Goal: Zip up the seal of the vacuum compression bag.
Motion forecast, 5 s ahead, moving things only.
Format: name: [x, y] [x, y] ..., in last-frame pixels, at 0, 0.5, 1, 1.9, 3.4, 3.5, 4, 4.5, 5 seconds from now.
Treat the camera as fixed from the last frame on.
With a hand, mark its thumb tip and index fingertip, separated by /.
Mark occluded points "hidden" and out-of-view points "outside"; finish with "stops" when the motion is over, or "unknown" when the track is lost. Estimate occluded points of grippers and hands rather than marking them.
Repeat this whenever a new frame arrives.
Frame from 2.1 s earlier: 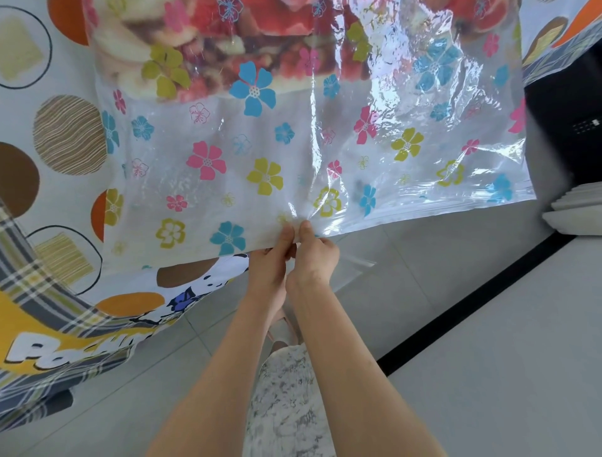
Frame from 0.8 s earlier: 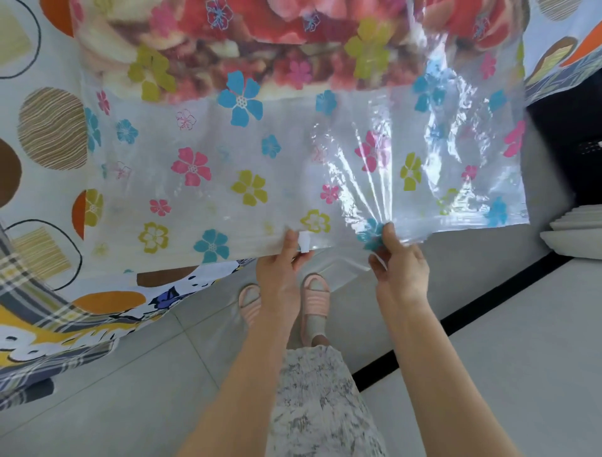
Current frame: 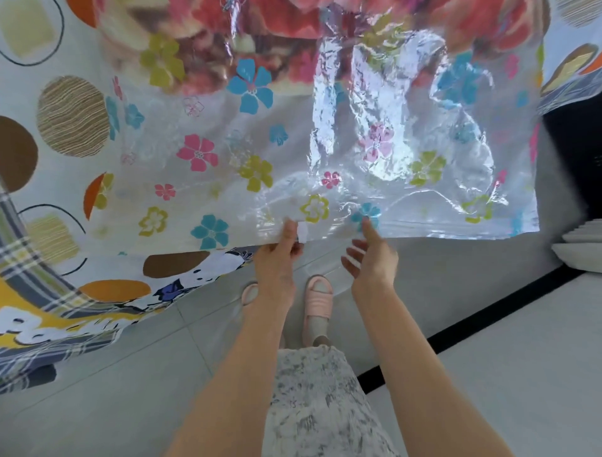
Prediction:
small white zip slider clip: [302, 231] hidden hidden [337, 237] hidden hidden hidden hidden [359, 234]
left hand: [293, 222]/[296, 229] [290, 223]/[300, 242] [287, 222]/[292, 235] [327, 228]/[341, 231] [319, 226]/[329, 238] [324, 221]/[334, 237] [317, 225]/[324, 254] [315, 223]/[321, 244] [337, 224]/[341, 229]
right hand: [359, 218]/[353, 233] [301, 229]/[292, 246] [327, 227]/[316, 244] [397, 201]/[392, 213] [320, 239]/[327, 258] [320, 239]/[325, 257] [321, 237]/[320, 245] [343, 229]/[340, 239] [395, 215]/[389, 224]

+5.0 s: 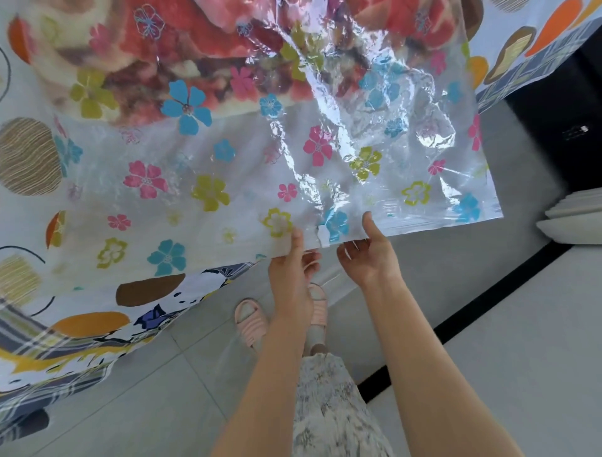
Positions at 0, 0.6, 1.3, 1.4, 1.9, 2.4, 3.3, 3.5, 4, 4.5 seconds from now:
flower-printed vacuum bag with red quilt: [262, 127] [265, 126] [266, 127] [270, 128] [273, 130] [270, 126] [278, 117] stops
left hand: [299, 228]/[304, 232] [313, 229]/[317, 231] [277, 234]/[272, 231] [280, 236]/[276, 231] [245, 248]/[243, 244] [229, 249]/[227, 244] [208, 257]/[206, 255] [185, 256]/[187, 260] [169, 262]/[168, 265] [187, 257]/[184, 257]
right hand: [357, 213]/[353, 222] [392, 210]/[396, 231] [366, 208]/[374, 220] [383, 221]/[390, 226] [394, 225]/[406, 238] [408, 229]/[404, 229] [227, 262]/[230, 269] [217, 256]/[223, 266] [229, 250]/[232, 255] [251, 246]/[252, 256]

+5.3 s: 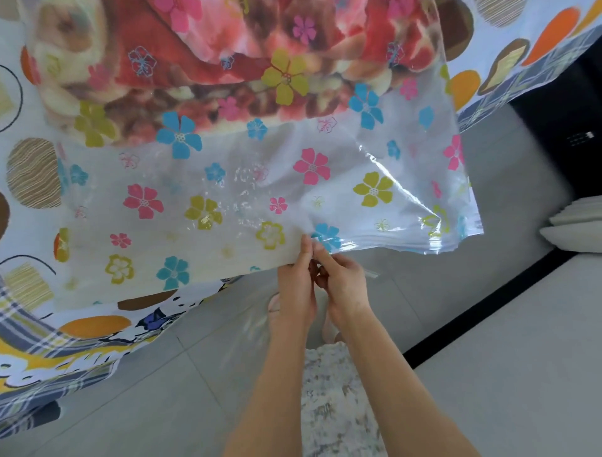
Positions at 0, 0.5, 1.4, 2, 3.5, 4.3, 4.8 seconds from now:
flower-printed vacuum bag with red quilt: [254, 137] [251, 144] [251, 144] [249, 153] [262, 150] [265, 155] [263, 157]
small white zip slider clip: [316, 251] [319, 250] [339, 247] [335, 253] [350, 256] [352, 248] [360, 249]
left hand: [308, 239]/[317, 239] [303, 251]/[305, 245] [329, 240]/[345, 246] [324, 248]/[330, 264] [338, 249]/[337, 247] [342, 242]/[348, 253] [340, 245]/[356, 261]
right hand: [313, 246]/[313, 260] [318, 252]/[313, 270] [339, 249]/[337, 264] [342, 250]/[331, 264] [429, 224]/[435, 221] [344, 253]/[345, 269] [347, 250]/[346, 269]

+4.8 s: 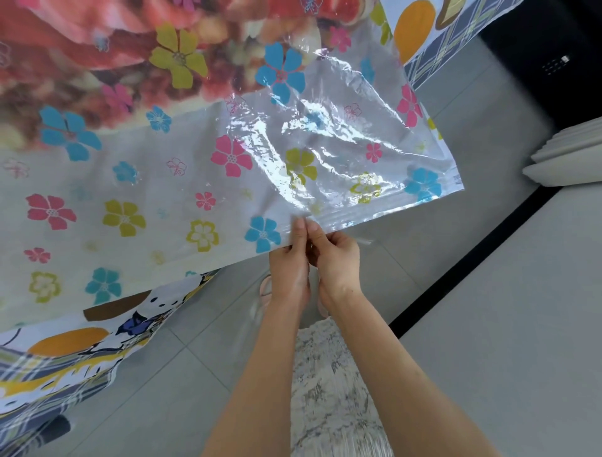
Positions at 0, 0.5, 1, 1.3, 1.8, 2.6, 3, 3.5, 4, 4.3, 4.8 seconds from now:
flower-printed vacuum bag with red quilt: [193, 134] [188, 134] [191, 130] [199, 125] [205, 126] [208, 119] [217, 115] [227, 113] [229, 112] [228, 113] [228, 116]
small white zip slider clip: [321, 219] [330, 218] [338, 217] [341, 216] hidden hidden [380, 203] [380, 203] [380, 203] [387, 200] [399, 194]
left hand: [299, 218]/[318, 232] [300, 217]/[303, 244] [299, 219]/[302, 230] [328, 210]/[325, 202] [328, 214]/[329, 212] [331, 211]/[325, 207] [342, 210]/[340, 204] [347, 208]/[342, 203] [356, 205]/[359, 199] [356, 199]/[353, 198] [371, 195]/[387, 219]
right hand: [308, 222]/[310, 243] [324, 217]/[332, 232] [339, 204]/[337, 208] [344, 209]/[342, 219] [345, 206]/[356, 229] [366, 202]/[366, 209] [350, 210]/[363, 218] [354, 208]/[369, 218] [362, 195]/[357, 201] [383, 188]/[393, 210] [381, 199]/[377, 218]

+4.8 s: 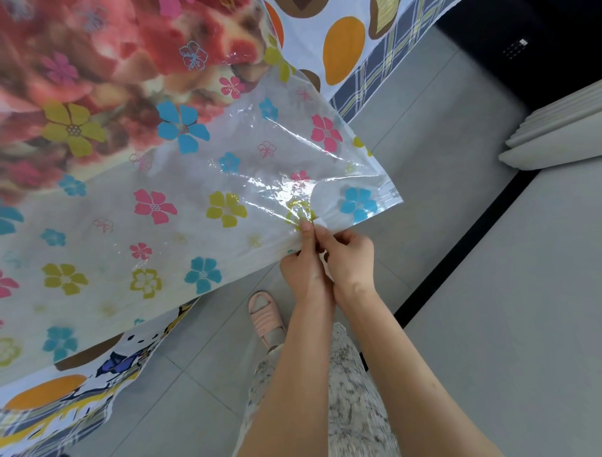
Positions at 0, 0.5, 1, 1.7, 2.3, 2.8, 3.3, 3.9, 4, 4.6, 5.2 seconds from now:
flower-printed vacuum bag with red quilt: [146, 170] [147, 172] [151, 168] [153, 167] [151, 166] [146, 166] [137, 167] [135, 165] [138, 164] [154, 161] [154, 160]
small white zip slider clip: [334, 219] [342, 213] [351, 216] [351, 216] [351, 216] [351, 216] [351, 216] [349, 216] [349, 211] [370, 198] hidden
left hand: [310, 222]/[327, 244] [308, 221]/[308, 243] [330, 210]/[324, 207] [322, 223]/[321, 228] [300, 226]/[298, 230] [272, 238]/[267, 237] [268, 243]/[261, 247] [266, 244]/[254, 239] [288, 233]/[292, 230] [343, 214]/[341, 220] [343, 214]/[342, 218]
right hand: [318, 225]/[317, 244] [343, 215]/[353, 233] [365, 194]/[378, 206] [334, 218]/[342, 227] [316, 224]/[327, 224] [320, 226]/[326, 231] [292, 237]/[300, 239] [333, 218]/[331, 223] [345, 212]/[344, 224] [365, 199]/[371, 223] [368, 196]/[372, 209]

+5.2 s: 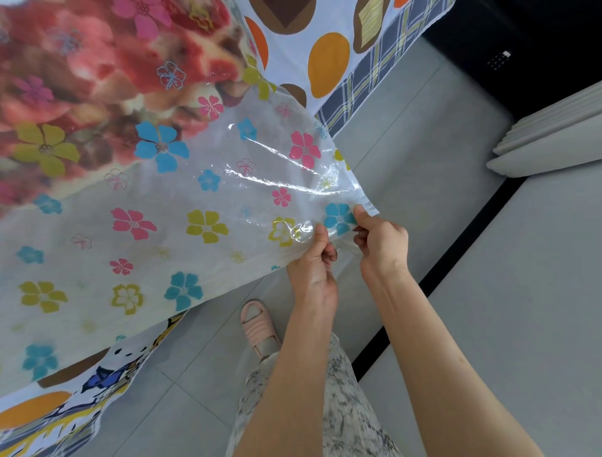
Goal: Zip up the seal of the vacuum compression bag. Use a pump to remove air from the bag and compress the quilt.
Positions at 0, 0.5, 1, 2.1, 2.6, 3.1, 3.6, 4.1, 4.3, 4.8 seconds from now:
flower-printed vacuum bag with red quilt: [136, 177] [73, 61] [73, 61] [73, 61] [73, 61] [73, 61] [73, 61] outside outside outside
left hand: [328, 227]/[326, 231] [367, 240]/[371, 260] outside outside outside outside outside outside outside outside
right hand: [352, 209]/[355, 222] [383, 184]/[387, 197] outside outside outside outside outside outside outside outside

